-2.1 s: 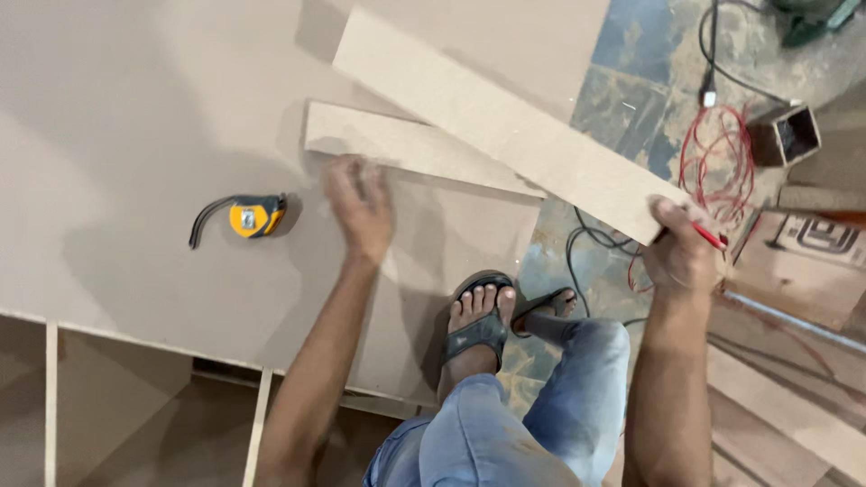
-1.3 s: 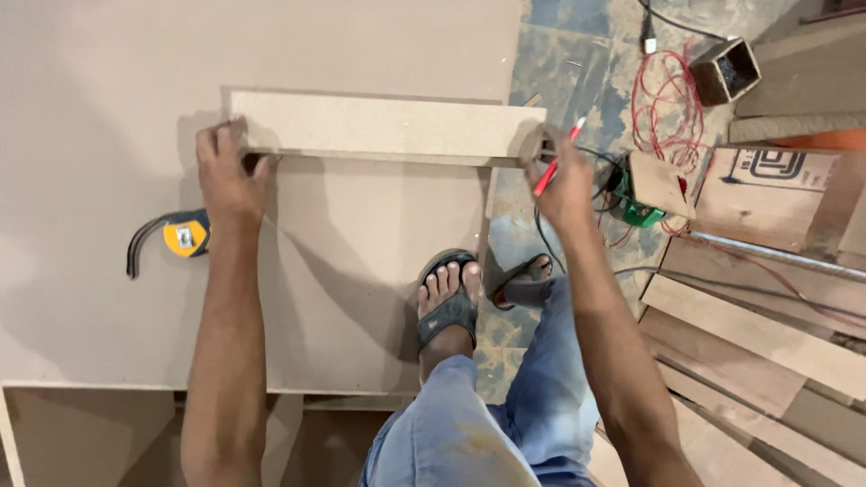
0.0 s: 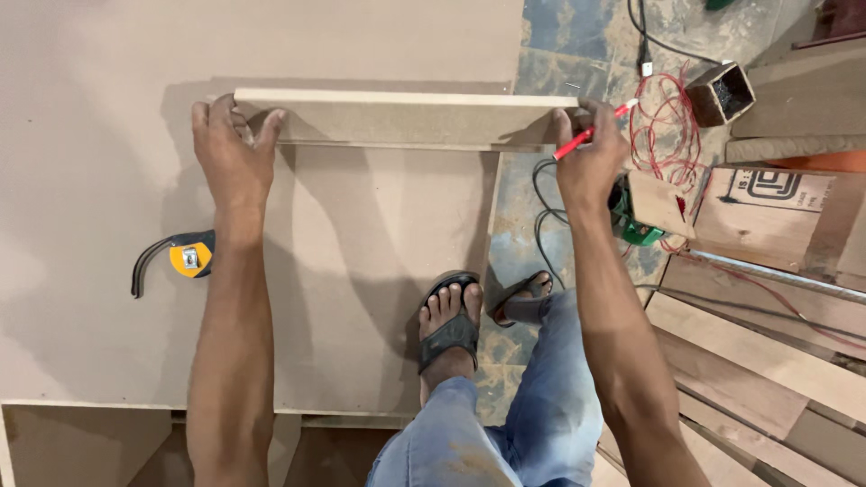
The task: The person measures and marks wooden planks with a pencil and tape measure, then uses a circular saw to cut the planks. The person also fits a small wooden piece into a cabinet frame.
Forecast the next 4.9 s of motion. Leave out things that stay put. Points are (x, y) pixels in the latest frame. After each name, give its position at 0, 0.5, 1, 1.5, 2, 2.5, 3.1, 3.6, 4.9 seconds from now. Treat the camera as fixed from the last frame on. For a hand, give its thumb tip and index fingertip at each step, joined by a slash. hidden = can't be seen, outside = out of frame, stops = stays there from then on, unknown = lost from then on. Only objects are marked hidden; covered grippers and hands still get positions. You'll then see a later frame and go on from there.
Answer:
light wooden plank: (406, 116) (400, 122) (396, 121) (396, 118) (395, 118) (366, 116) (347, 118) stops
red pencil: (593, 133) (561, 158) (555, 156) (557, 146) (555, 154) (526, 139) (511, 132) stops
left hand: (284, 117)/(241, 99) (304, 167)/(264, 110) (286, 151)/(262, 99) (286, 147)/(258, 94) (290, 148)/(261, 95) (266, 150)/(222, 105) (251, 162)/(208, 118) (253, 163)/(206, 108) (221, 135)/(199, 121)
right hand: (560, 113)/(582, 101) (545, 163)/(551, 128) (526, 160)/(540, 138) (526, 154)/(539, 129) (528, 155)/(539, 137) (502, 154)/(510, 121) (483, 138)/(493, 114) stops

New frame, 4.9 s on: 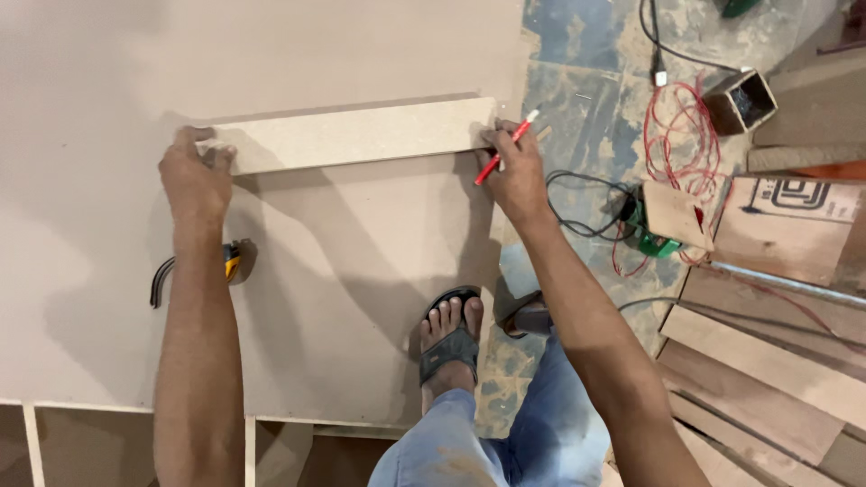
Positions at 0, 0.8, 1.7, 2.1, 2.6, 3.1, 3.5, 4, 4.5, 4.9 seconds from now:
red pencil: (506, 147) (501, 144) (556, 167) (529, 154) (520, 138) (533, 179) (521, 145) (525, 181) (519, 157) (520, 160)
left hand: (230, 153)/(210, 140) (292, 119)/(274, 76) (487, 155)/(487, 127) stops
right hand: (480, 155)/(488, 134) (483, 167)/(486, 136) (549, 149)/(536, 134) (522, 148)/(516, 136) (508, 126)/(509, 103) (526, 172)/(521, 147) (511, 136)/(510, 106) (515, 170)/(510, 148) (508, 146)/(508, 116) (509, 149)/(510, 117)

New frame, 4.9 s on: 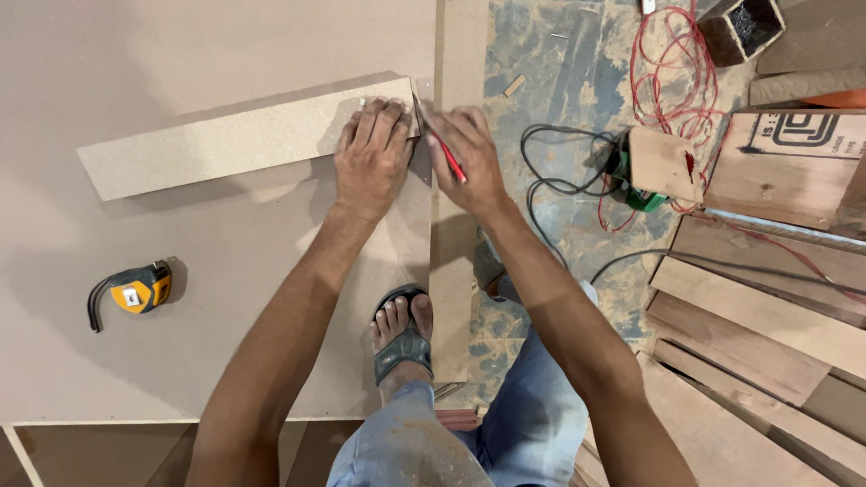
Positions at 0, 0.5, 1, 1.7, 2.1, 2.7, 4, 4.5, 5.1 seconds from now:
light wooden plank: (249, 138) (250, 138) (248, 139) (248, 141) (246, 140) (236, 146) (178, 91) stops
red pencil: (445, 152) (448, 172) (440, 134) (441, 144) (446, 168) (439, 200) (343, 193) (330, 159) (322, 158)
left hand: (409, 140)/(406, 113) (410, 142)/(406, 112) (407, 138)/(406, 112) (409, 140)/(406, 114) (409, 139)/(406, 112) (401, 142)/(394, 109) (276, 112)/(258, 74) (299, 157)/(270, 116) (297, 158)/(268, 116)
right hand: (433, 139)/(426, 104) (438, 160)/(431, 131) (428, 121)/(422, 87) (432, 133)/(424, 101) (436, 155)/(426, 121) (432, 198)/(428, 173) (340, 196)/(326, 163) (323, 165)/(307, 129) (323, 167)/(311, 126)

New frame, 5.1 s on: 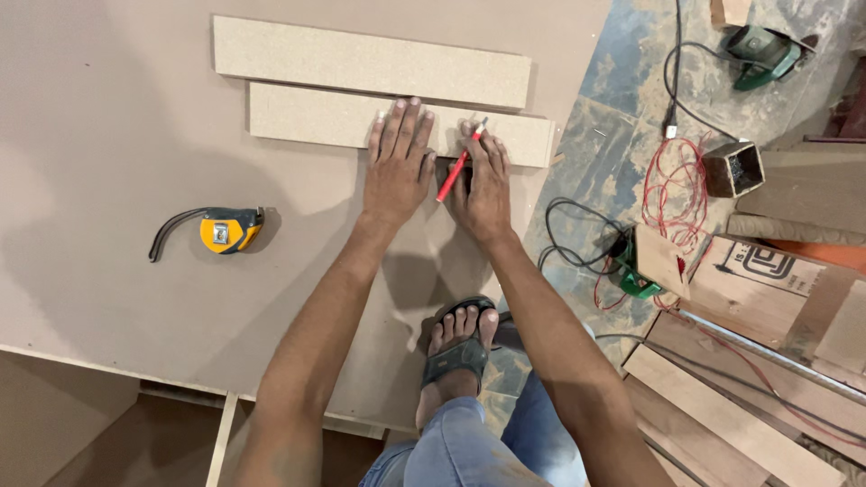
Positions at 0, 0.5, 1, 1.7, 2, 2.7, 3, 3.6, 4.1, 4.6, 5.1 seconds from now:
red pencil: (461, 161) (471, 166) (475, 173) (488, 165) (490, 172) (493, 162) (496, 160) (495, 165) stops
left hand: (432, 155)/(428, 112) (432, 164)/(431, 122) (431, 170)/(432, 124) (460, 175)/(461, 133) (455, 181)/(459, 138) (468, 173)/(465, 132) (470, 173)/(467, 130) (463, 172)/(466, 129) stops
right hand: (456, 169)/(468, 131) (459, 169)/(463, 144) (463, 176)/(467, 151) (474, 169)/(490, 141) (476, 177)/(491, 141) (470, 164)/(489, 137) stops

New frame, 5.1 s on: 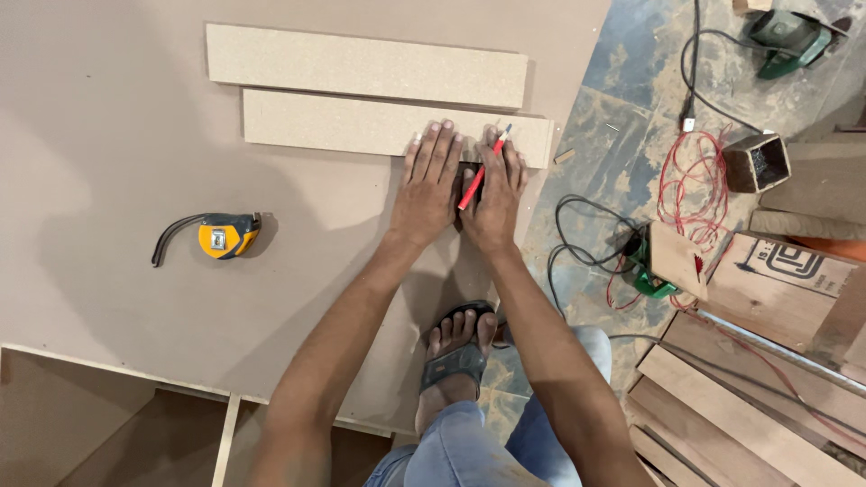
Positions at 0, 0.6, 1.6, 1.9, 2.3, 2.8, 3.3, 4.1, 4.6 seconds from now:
red pencil: (484, 168) (482, 168) (494, 169) (565, 257) (513, 285) (490, 290) (513, 286) (564, 211) (535, 180)
left hand: (458, 177)/(456, 135) (456, 179)/(455, 136) (693, 258)/(705, 217) (552, 141)/(549, 114) (545, 172)/(543, 154) (526, 167)/(529, 148) (528, 176)/(528, 155) (470, 175)/(475, 130) (471, 173)/(463, 118)
right hand: (468, 173)/(483, 145) (468, 171)/(481, 143) (482, 171)/(489, 146) (554, 246)/(553, 229) (477, 293)/(487, 272) (455, 295)/(460, 282) (479, 289)/(484, 266) (553, 204)/(556, 186) (513, 176)/(549, 157)

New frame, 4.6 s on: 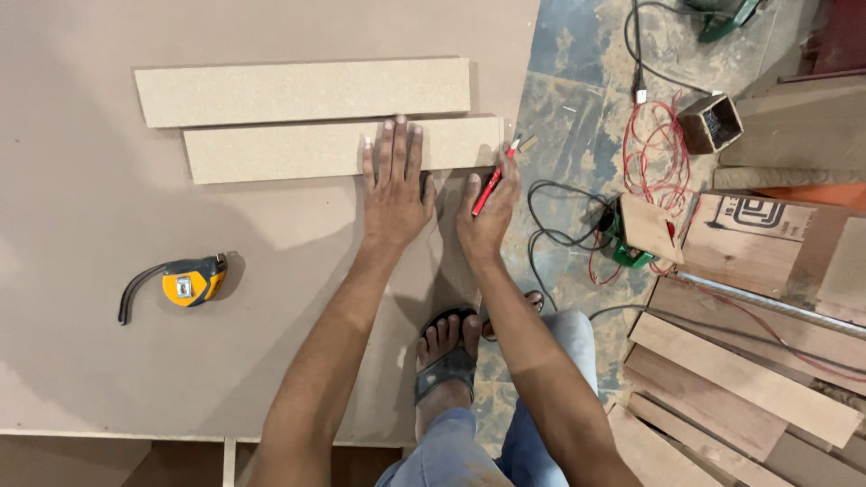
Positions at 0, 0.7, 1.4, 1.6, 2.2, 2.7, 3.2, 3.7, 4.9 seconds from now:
left hand: (433, 179)/(414, 126) (431, 178)/(414, 126) (429, 177)/(415, 128) (429, 179)/(414, 130) (429, 179)/(414, 131) (427, 182)/(413, 132) (428, 182)/(415, 134) (423, 180)/(416, 132) (418, 169)/(405, 115)

